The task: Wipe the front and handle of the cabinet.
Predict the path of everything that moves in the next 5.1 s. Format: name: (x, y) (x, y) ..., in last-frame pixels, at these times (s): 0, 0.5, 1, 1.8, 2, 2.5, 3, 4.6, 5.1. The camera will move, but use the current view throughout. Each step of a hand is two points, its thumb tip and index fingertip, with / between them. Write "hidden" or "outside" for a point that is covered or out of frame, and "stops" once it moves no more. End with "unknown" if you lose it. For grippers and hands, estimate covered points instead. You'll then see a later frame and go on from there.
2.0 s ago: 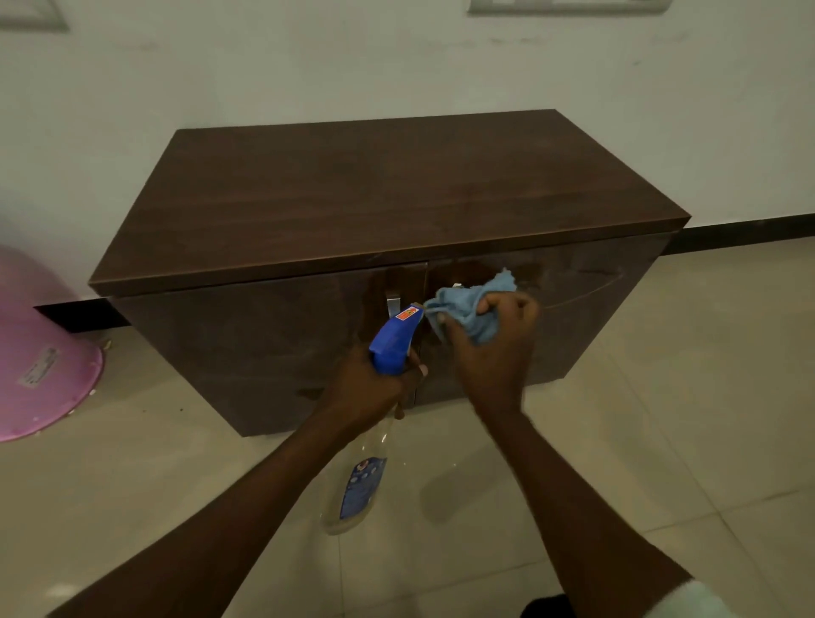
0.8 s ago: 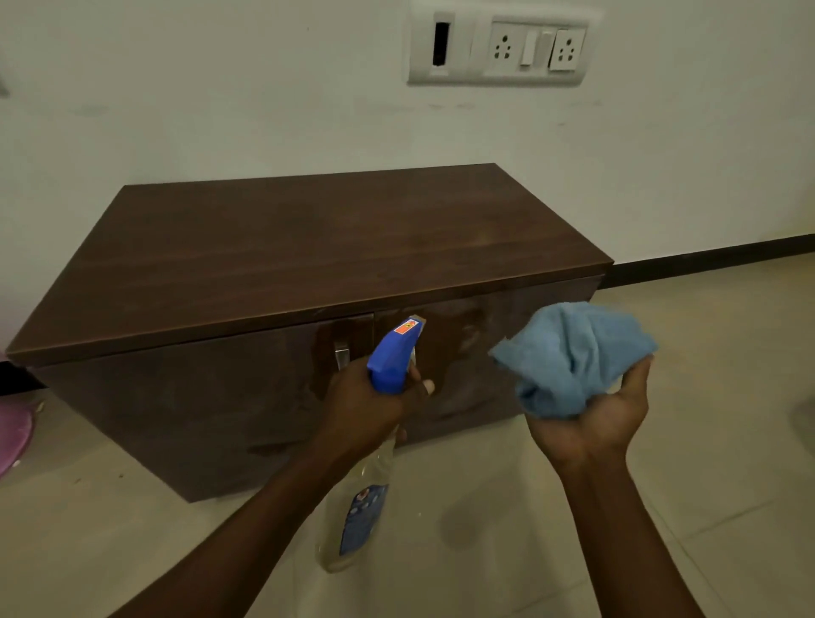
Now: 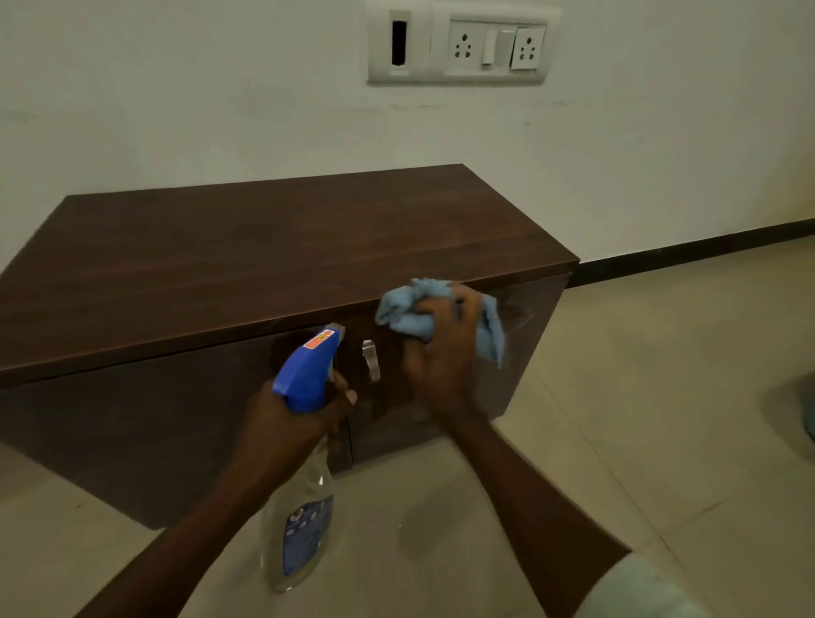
clear spray bottle with blue trigger head: (306, 469) (317, 476) (305, 491) (337, 493) (333, 511) (314, 523) (302, 531) (281, 567) (261, 548)
light blue rag: (439, 316) (448, 319) (536, 288) (452, 386) (516, 331) (462, 398) (436, 386) (480, 423) (376, 431)
left hand: (349, 400)/(340, 389) (362, 407)/(356, 396) (354, 424)/(350, 407) (390, 430)/(385, 421) (389, 445)/(379, 430) (371, 456)/(362, 448) (359, 459)/(350, 453) (332, 502)/(327, 490) (310, 479)/(299, 485)
right hand: (406, 326)/(420, 303) (425, 316)/(439, 313) (540, 250)/(557, 247) (445, 366)/(465, 369) (499, 318)/(514, 306) (476, 386)/(484, 383) (435, 380)/(448, 364) (501, 398)/(502, 401) (401, 410)/(413, 407)

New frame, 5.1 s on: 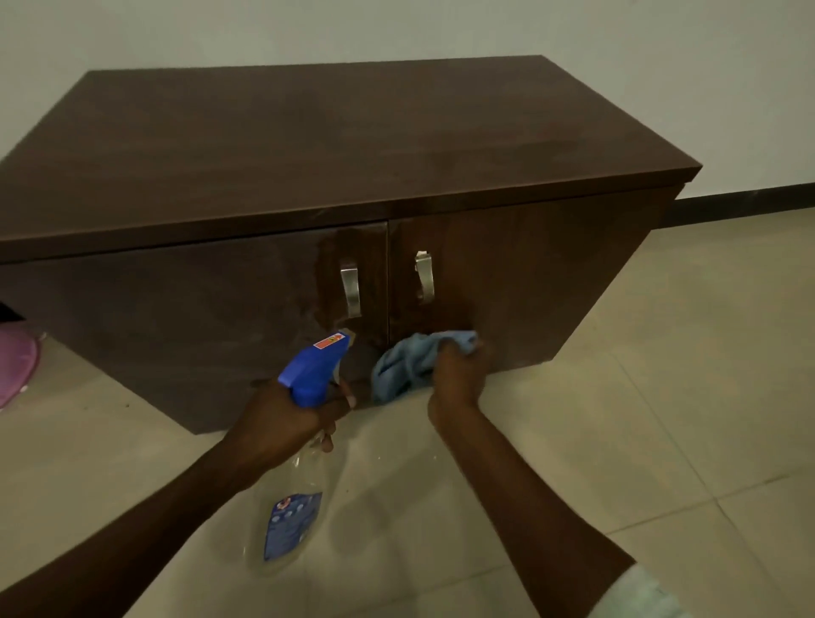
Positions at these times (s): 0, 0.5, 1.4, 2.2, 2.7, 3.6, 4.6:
clear spray bottle with blue trigger head: (301, 461) (260, 472) (186, 519) (199, 475) (166, 488) (49, 538) (25, 542)
light blue rag: (418, 362) (398, 350) (376, 349) (412, 239) (390, 242) (280, 285) (170, 355)
left hand: (351, 399)/(340, 404) (315, 400)/(305, 402) (239, 437)/(231, 437) (260, 383)/(246, 381) (229, 395)/(212, 393) (128, 441)/(106, 451) (79, 456)/(80, 462)
right hand: (447, 341)/(459, 341) (419, 321)/(435, 310) (395, 311)/(408, 313) (414, 216)/(442, 190) (393, 232)/(392, 214) (285, 320)/(229, 280) (193, 387)/(147, 378)

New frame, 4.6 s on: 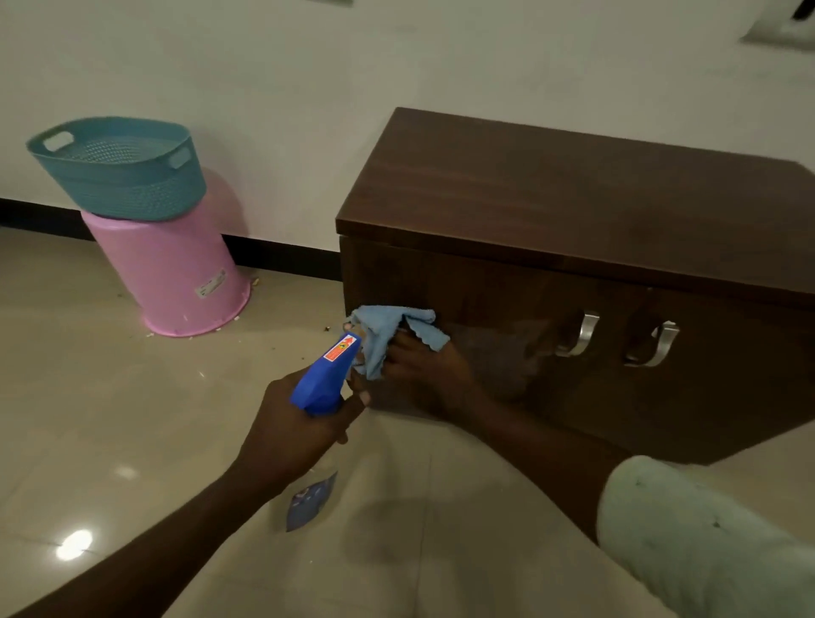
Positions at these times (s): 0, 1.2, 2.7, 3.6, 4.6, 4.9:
clear spray bottle with blue trigger head: (316, 440) (375, 478) (326, 486) (381, 477) (378, 468) (368, 480)
light blue rag: (392, 334) (545, 358) (467, 356) (547, 374) (545, 376) (453, 406)
left hand: (368, 392)/(348, 395) (429, 433)/(417, 429) (376, 429)/(363, 423) (431, 426)/(416, 426) (426, 419)/(410, 416) (418, 430)/(405, 430)
right hand: (401, 366)/(370, 346) (532, 400)/(524, 373) (460, 389)/(450, 375) (525, 395)/(536, 356) (526, 385)/(555, 367) (445, 426)/(453, 394)

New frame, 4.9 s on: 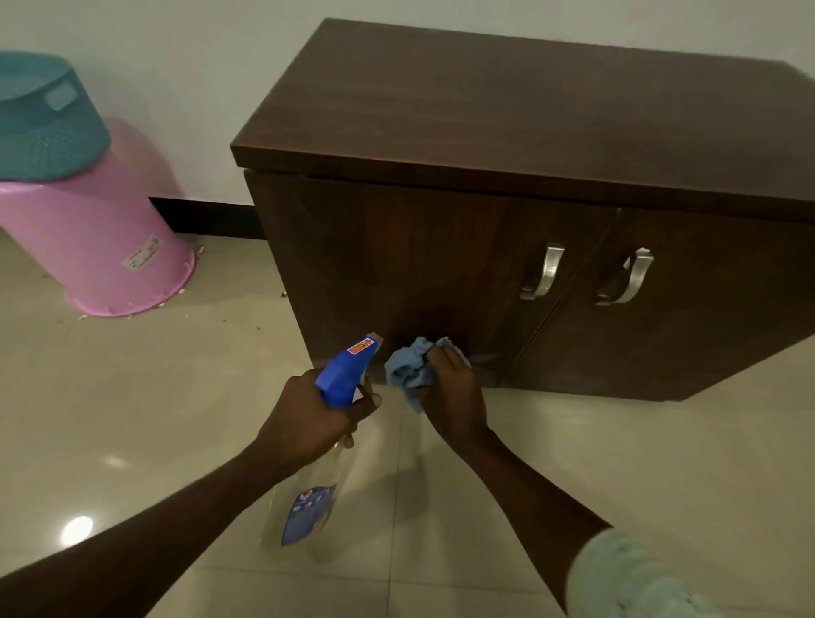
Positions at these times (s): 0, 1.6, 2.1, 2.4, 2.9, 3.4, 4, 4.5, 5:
clear spray bottle with blue trigger head: (322, 454) (239, 484) (206, 494) (245, 469) (409, 398) (467, 411) (506, 426) (474, 419) (491, 389)
light blue rag: (420, 366) hidden hidden hidden (573, 294) (632, 329) (630, 291) (580, 295) (646, 290)
left hand: (376, 395)/(362, 396) (290, 412)/(275, 423) (255, 418)/(238, 425) (295, 396)/(277, 395) (468, 335)/(461, 317) (535, 348)/(526, 343) (582, 366)/(567, 365) (521, 363)/(513, 362) (549, 338)/(543, 325)

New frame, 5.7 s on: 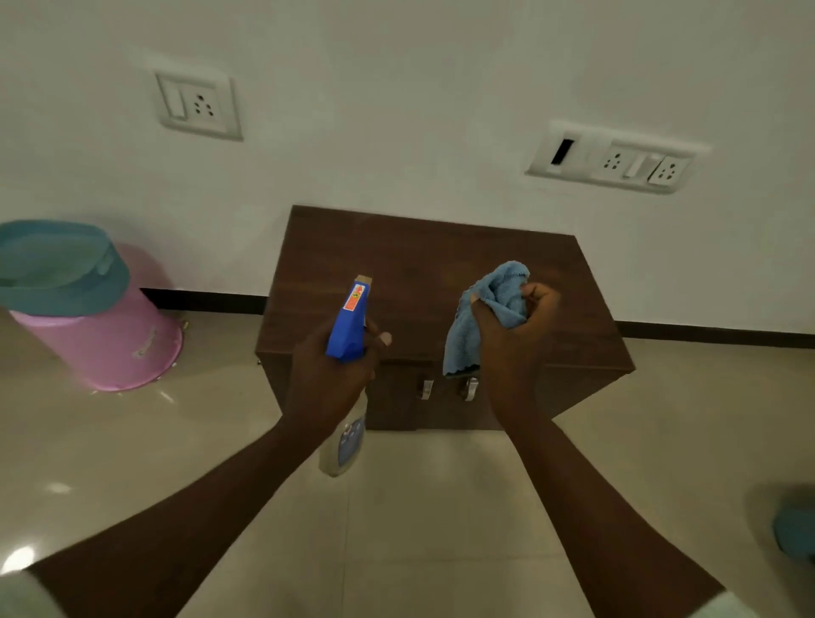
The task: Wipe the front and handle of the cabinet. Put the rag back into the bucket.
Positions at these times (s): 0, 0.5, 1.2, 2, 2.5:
clear spray bottle with blue trigger head: (346, 389) outside outside outside outside
light blue rag: (486, 312) outside (141, 65) (24, 224) (34, 253)
left hand: (383, 341)/(370, 336) outside outside outside outside
right hand: (478, 295)/(519, 289) outside (122, 58)/(148, 40) (21, 220)/(42, 209) (44, 246)/(56, 239)

